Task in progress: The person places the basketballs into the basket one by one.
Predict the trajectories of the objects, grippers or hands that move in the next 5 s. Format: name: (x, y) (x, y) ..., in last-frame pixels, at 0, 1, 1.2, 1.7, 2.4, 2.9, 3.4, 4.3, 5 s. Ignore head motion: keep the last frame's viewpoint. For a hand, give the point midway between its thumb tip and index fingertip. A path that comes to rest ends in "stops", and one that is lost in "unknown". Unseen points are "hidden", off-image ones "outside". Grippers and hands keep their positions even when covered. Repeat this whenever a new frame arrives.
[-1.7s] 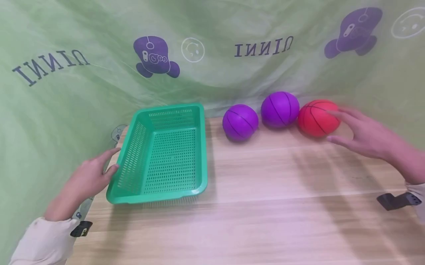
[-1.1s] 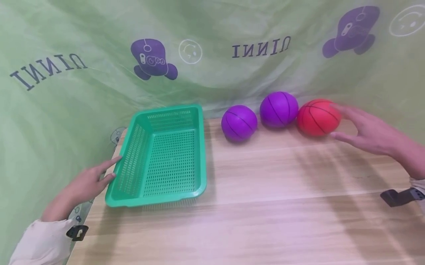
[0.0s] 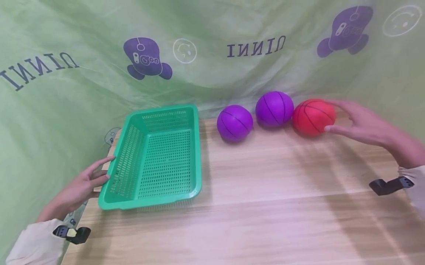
red basketball: (314, 117) (314, 117) (314, 117) (314, 117) (314, 117) (314, 117) (315, 117) (322, 123) (325, 133)
right hand: (327, 114) (342, 115) (345, 114) (346, 113) (337, 112) (324, 108) (322, 107) (328, 113) (333, 121)

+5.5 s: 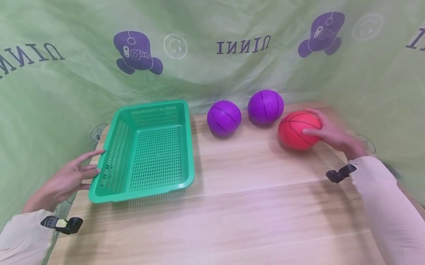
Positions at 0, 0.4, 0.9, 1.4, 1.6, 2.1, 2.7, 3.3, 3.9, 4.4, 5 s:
red basketball: (300, 130) (295, 132) (283, 135) (272, 135) (269, 135) (263, 137) (252, 135) (234, 138) (218, 138) (204, 140) (198, 141)
right hand: (306, 119) (299, 122) (287, 125) (275, 126) (271, 126) (264, 127) (253, 126) (234, 130) (218, 130) (203, 133) (196, 134)

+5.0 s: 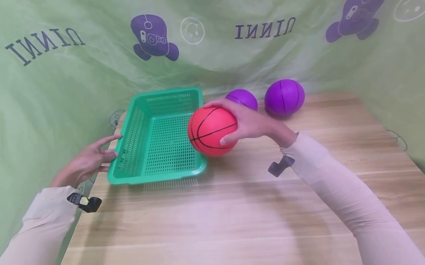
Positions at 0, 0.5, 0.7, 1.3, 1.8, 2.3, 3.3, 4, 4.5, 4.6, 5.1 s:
red basketball: (212, 131) (199, 132) (193, 133) (183, 143) (175, 151) (175, 152) (177, 153) stops
right hand: (211, 124) (197, 126) (190, 128) unknown

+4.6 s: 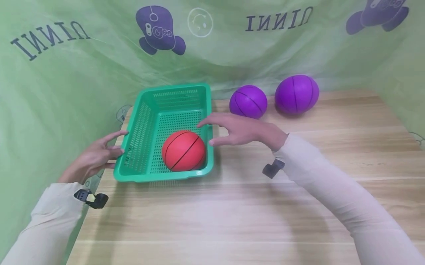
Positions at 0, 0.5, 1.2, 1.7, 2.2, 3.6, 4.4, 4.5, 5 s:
right hand: (203, 136) (218, 128) (243, 114) (258, 108) (276, 104) (323, 88) (333, 88) stops

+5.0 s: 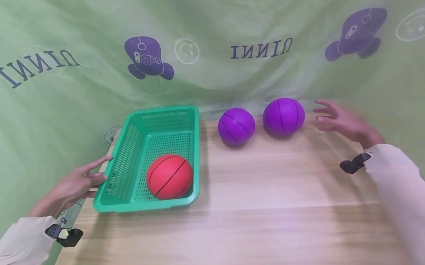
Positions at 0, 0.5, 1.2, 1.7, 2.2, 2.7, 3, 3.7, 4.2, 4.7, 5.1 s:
purple basketball: (284, 117) (284, 117) (284, 117) (280, 117) (279, 120) (281, 125) (281, 128) (279, 135) (266, 129) (249, 123) (232, 120)
right hand: (317, 109) (312, 110) (295, 107) (287, 108) (285, 110) (286, 114) (288, 117) (284, 121) (271, 114) (254, 108) (240, 106)

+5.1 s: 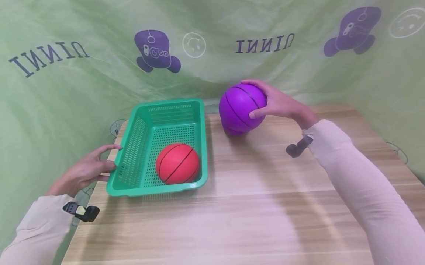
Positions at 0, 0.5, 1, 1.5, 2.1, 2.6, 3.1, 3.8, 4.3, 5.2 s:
purple basketball: (242, 107) (226, 105) (212, 102) (196, 99) (181, 103) (177, 109) (176, 114) (177, 122) stops
right hand: (246, 97) (229, 96) (214, 93) (197, 91) (181, 97) (173, 105) (171, 114) (169, 125) (174, 117) (216, 101)

